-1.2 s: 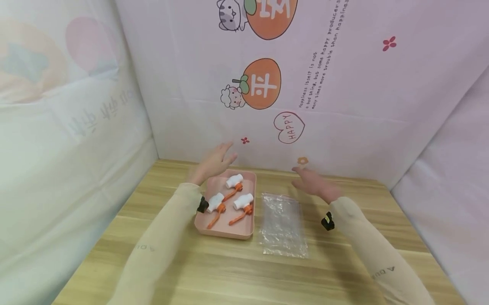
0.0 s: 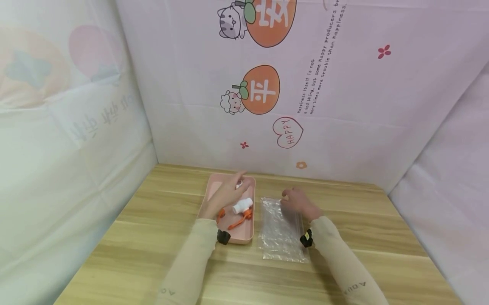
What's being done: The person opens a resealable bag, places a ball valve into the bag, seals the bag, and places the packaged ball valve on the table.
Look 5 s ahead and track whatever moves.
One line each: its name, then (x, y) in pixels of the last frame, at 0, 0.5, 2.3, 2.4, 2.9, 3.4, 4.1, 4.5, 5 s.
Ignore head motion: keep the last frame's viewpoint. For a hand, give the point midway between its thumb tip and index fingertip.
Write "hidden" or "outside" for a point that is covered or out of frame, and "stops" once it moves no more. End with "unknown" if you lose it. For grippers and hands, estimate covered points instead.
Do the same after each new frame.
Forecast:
clear resealable plastic bag: (282, 229) (282, 229) (268, 196) (269, 195) (266, 192) (260, 187) stops
left hand: (253, 177) (260, 183) (279, 193) (279, 194) (275, 196) (276, 200) (278, 197) stops
right hand: (287, 198) (287, 203) (274, 197) (274, 197) (274, 202) (276, 206) (277, 205) (277, 200) (278, 198)

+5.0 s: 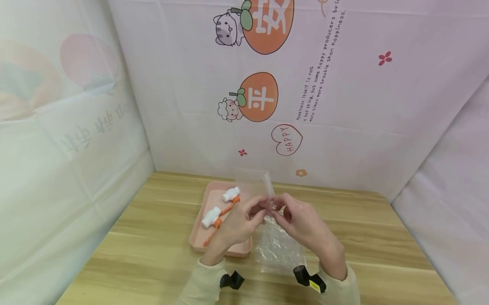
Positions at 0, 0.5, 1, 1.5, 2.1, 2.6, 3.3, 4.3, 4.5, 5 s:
clear resealable plastic bag: (258, 197) (259, 197) (255, 197) (268, 199) (274, 204) (270, 210) stops
left hand: (276, 206) (276, 206) (278, 210) (281, 209) (280, 209) (276, 219) (275, 221) (272, 219) stops

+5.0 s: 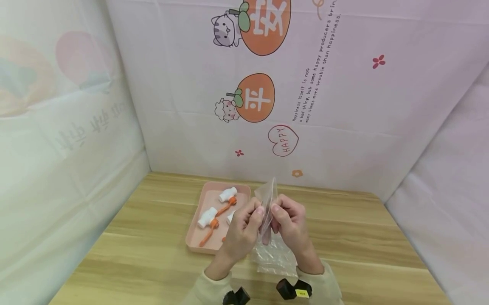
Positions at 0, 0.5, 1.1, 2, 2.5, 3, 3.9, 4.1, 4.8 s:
clear resealable plastic bag: (267, 212) (269, 211) (266, 207) (263, 209) (259, 204) (264, 201) (267, 204) stops
left hand: (267, 216) (265, 215) (250, 208) (247, 215) (250, 199) (256, 197) (258, 204) (258, 203) (253, 203)
right hand: (279, 212) (283, 210) (292, 208) (286, 210) (276, 203) (269, 203) (269, 202) stops

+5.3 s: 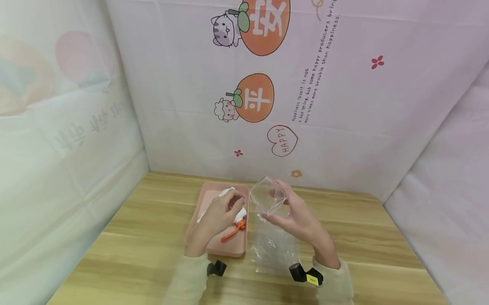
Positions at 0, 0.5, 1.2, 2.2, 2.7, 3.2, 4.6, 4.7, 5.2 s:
white ball valve with orange handle: (238, 223) (238, 223) (238, 223) (241, 222) (240, 217) (242, 214) (244, 209) (244, 208) (245, 198)
left hand: (250, 201) (250, 215) (241, 229) (236, 235) (235, 223) (241, 215) unknown

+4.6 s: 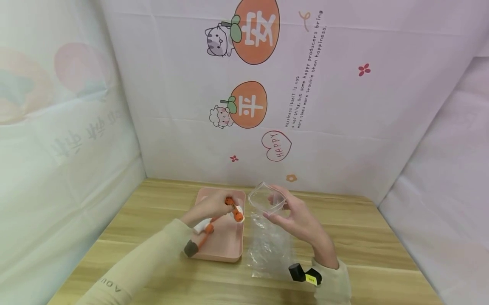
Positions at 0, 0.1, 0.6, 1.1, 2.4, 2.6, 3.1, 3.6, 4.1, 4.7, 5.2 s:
white ball valve with orange handle: (235, 210) (235, 209) (235, 198) (232, 191) (249, 173) (255, 177) (264, 185) (266, 190) (266, 191) (263, 196) (264, 199)

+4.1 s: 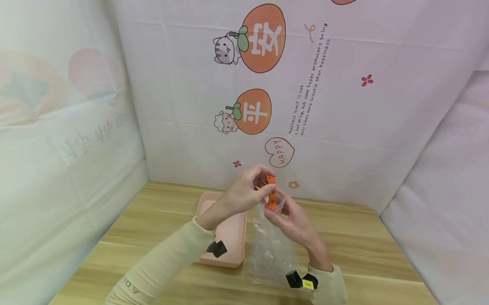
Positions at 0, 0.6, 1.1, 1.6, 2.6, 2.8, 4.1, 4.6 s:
clear resealable plastic bag: (271, 205) (269, 209) (270, 210) (268, 213) (262, 222) (261, 223) (249, 218) (247, 217)
white ball valve with orange handle: (270, 196) (267, 200) (268, 204) (266, 204) (259, 214) (257, 218) (242, 224) (238, 225)
left hand: (280, 184) (278, 186) (275, 182) (260, 187) (262, 202) (260, 202) (243, 199) (239, 198)

